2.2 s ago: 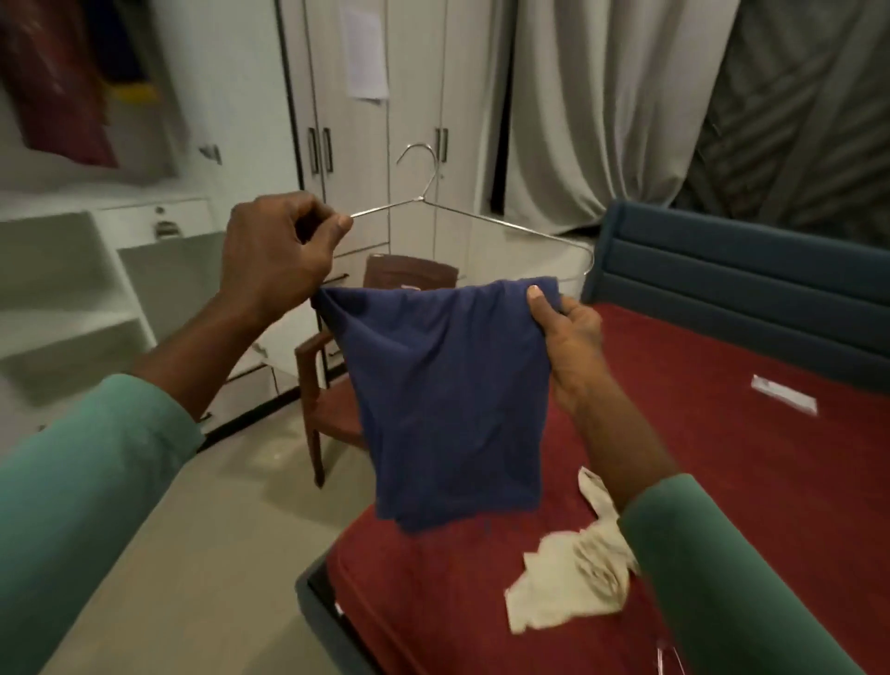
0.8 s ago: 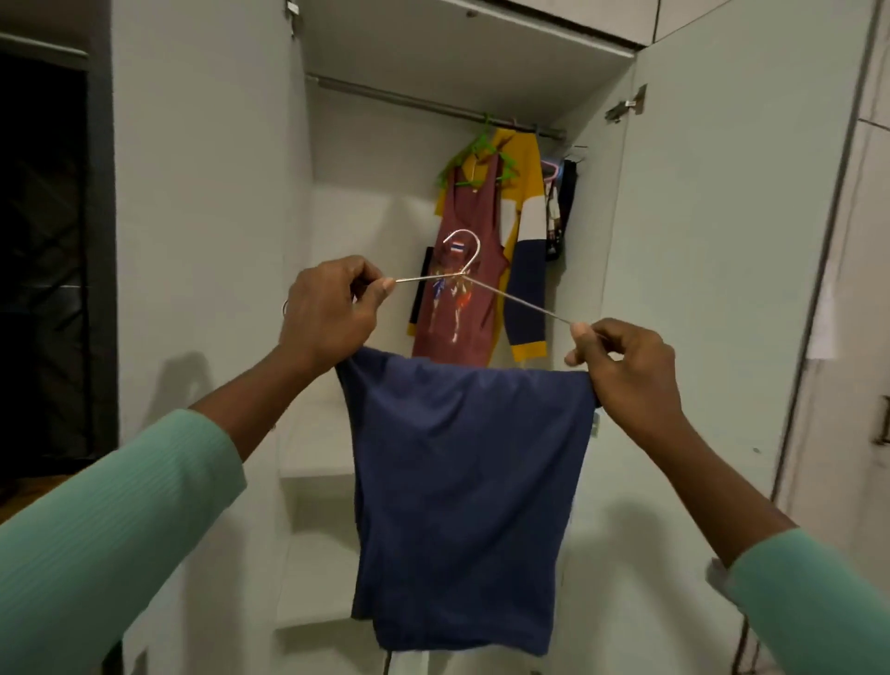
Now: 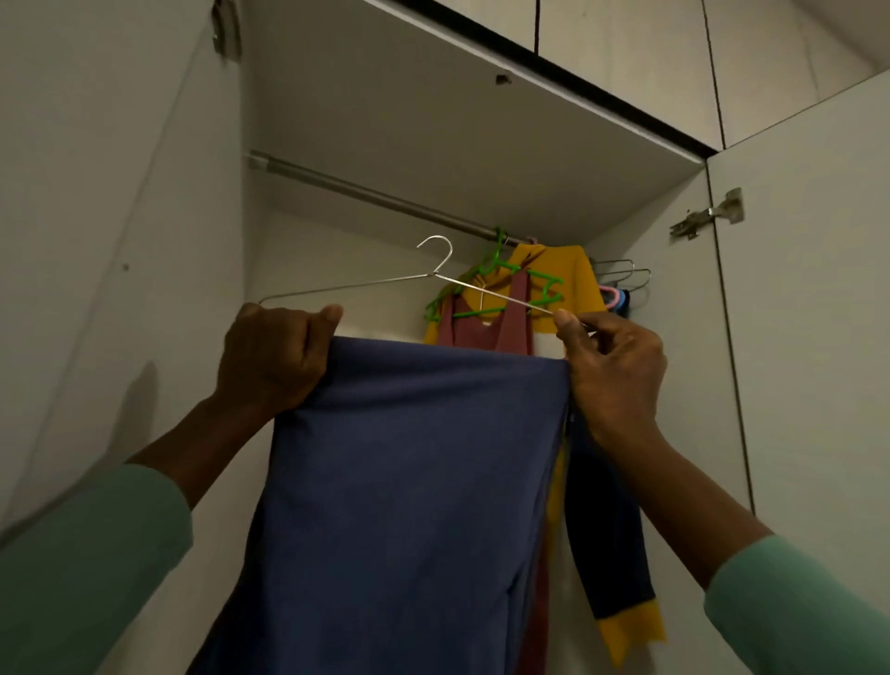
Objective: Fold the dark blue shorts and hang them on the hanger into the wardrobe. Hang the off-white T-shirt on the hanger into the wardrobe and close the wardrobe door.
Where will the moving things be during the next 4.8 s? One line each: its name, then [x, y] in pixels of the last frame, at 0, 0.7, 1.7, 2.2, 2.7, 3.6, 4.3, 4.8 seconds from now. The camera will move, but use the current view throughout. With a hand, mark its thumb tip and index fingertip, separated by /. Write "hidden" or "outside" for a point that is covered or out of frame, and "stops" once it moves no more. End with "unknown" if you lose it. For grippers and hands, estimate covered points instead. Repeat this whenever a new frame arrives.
dark blue shorts: [410, 508] [476, 384] [458, 373] [463, 417] hidden hidden hidden hidden
silver wire hanger: [434, 288] [466, 263] [464, 272] hidden hidden hidden hidden hidden
left hand: [341, 304]/[314, 353] [483, 321]/[470, 306] [471, 349]/[466, 329] [617, 558]/[618, 512] unknown
right hand: [558, 309]/[557, 321] [520, 242]/[529, 251] [503, 283]/[529, 259] [643, 526]/[659, 487] unknown

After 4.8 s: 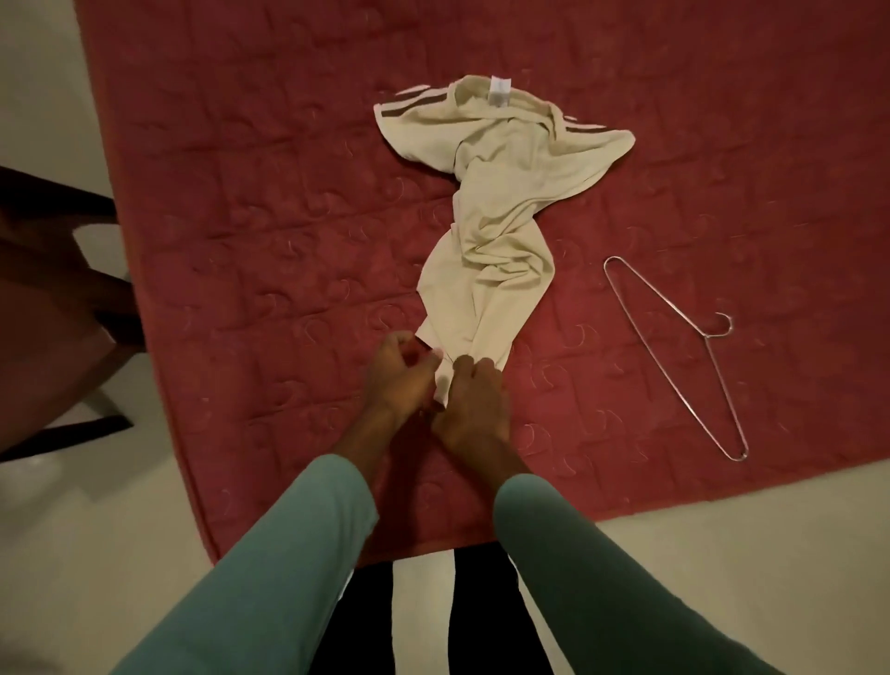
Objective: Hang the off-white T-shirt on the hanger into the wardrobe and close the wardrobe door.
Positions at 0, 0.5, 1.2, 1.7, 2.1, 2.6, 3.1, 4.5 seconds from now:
off-white sleeveless T-shirt: [489, 230] [496, 229] [368, 262] [359, 317] [333, 359] [532, 343] [805, 472] [416, 336]
left hand: [438, 345]/[412, 333] [435, 272]/[435, 278] unknown
right hand: [441, 403]/[461, 370] [523, 367]/[502, 352] [789, 316]/[815, 252] unknown

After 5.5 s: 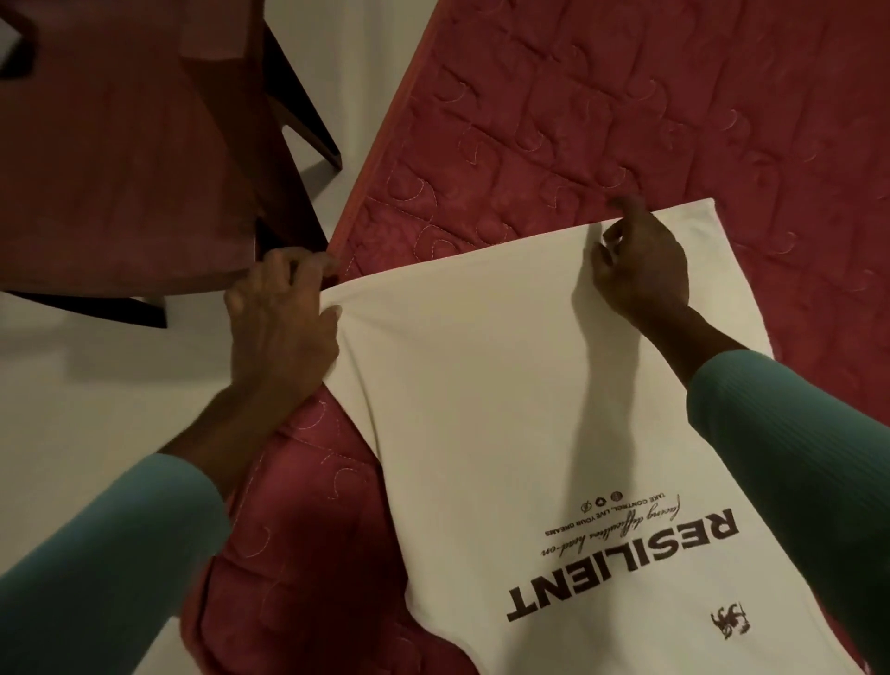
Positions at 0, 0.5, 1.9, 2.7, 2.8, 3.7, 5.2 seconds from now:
off-white sleeveless T-shirt: [570, 452] [582, 467] [630, 557] [627, 573] [634, 578] [662, 653] [648, 601]
left hand: [330, 313]/[324, 272] [413, 458]/[373, 429] outside/[667, 649] outside/[673, 658] outside/[673, 660] outside outside
right hand: [603, 245]/[616, 205] [465, 629]/[487, 575] outside outside outside outside outside

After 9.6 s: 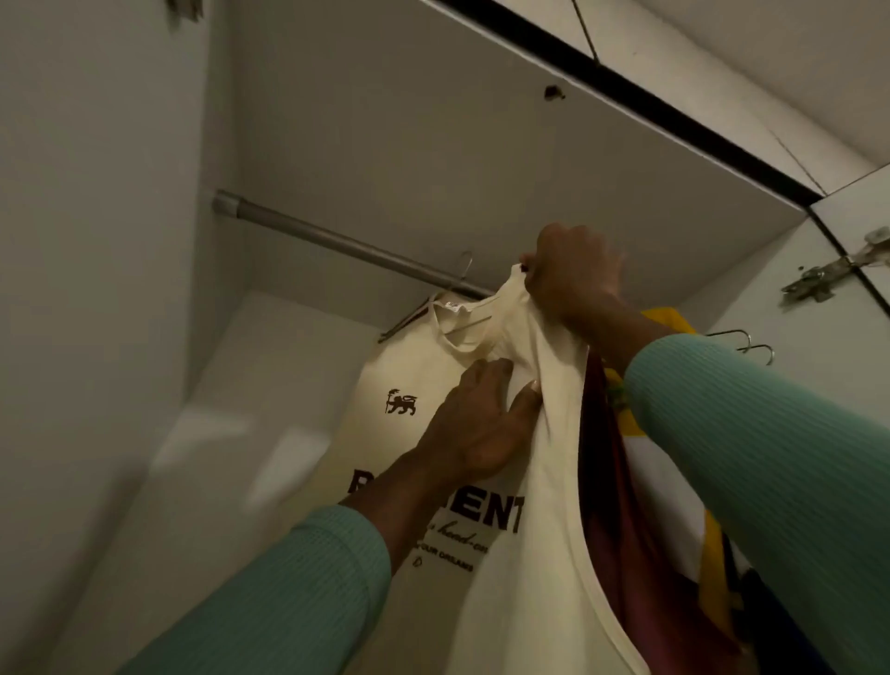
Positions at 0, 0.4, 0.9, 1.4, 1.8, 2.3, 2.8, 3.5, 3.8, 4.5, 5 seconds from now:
off-white sleeveless T-shirt: [466, 508] [460, 554] [469, 651] outside stops
silver wire hanger: [462, 295] [465, 321] [474, 311] [474, 311] hidden hidden hidden hidden hidden hidden hidden
left hand: [543, 376]/[512, 358] [531, 449]/[502, 411] [578, 595]/[548, 459] unknown
right hand: [534, 257]/[547, 252] [526, 310]/[530, 306] [552, 405]/[573, 326] unknown

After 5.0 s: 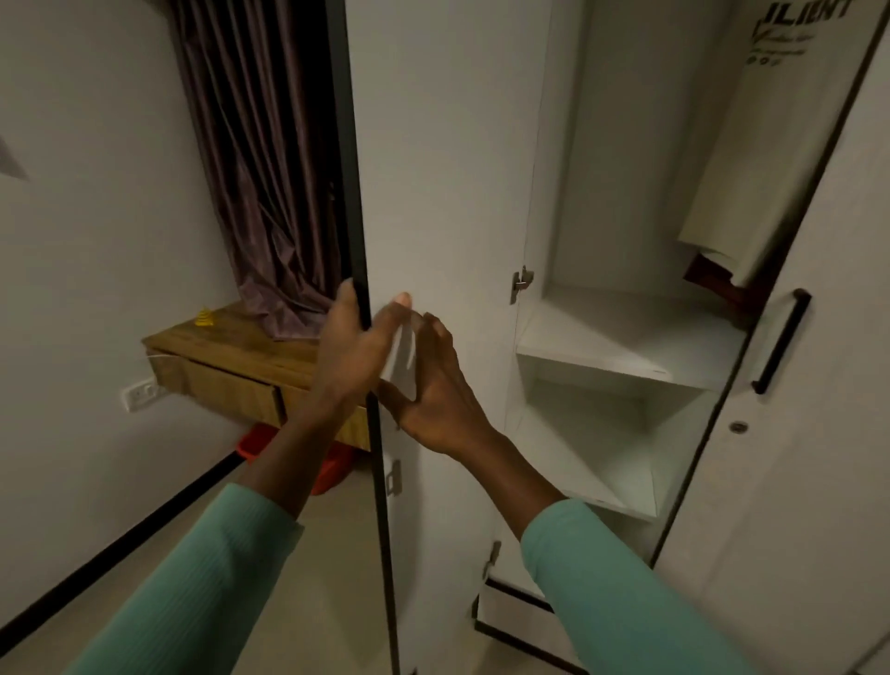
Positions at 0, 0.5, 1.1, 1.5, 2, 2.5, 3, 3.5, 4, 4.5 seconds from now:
left wardrobe door: [445, 237] [564, 276] [599, 264] [596, 272] [577, 591] [577, 591] [577, 591] [577, 591] hidden hidden
left hand: [404, 296]/[375, 278] [619, 372]/[582, 307] [760, 330]/[731, 270] [750, 319]/[732, 267] [818, 484]/[815, 431] outside outside outside outside outside
right hand: [369, 379]/[410, 305] [590, 398]/[606, 377] [766, 337]/[819, 328] [751, 332]/[814, 326] [808, 502]/[852, 494] outside unknown

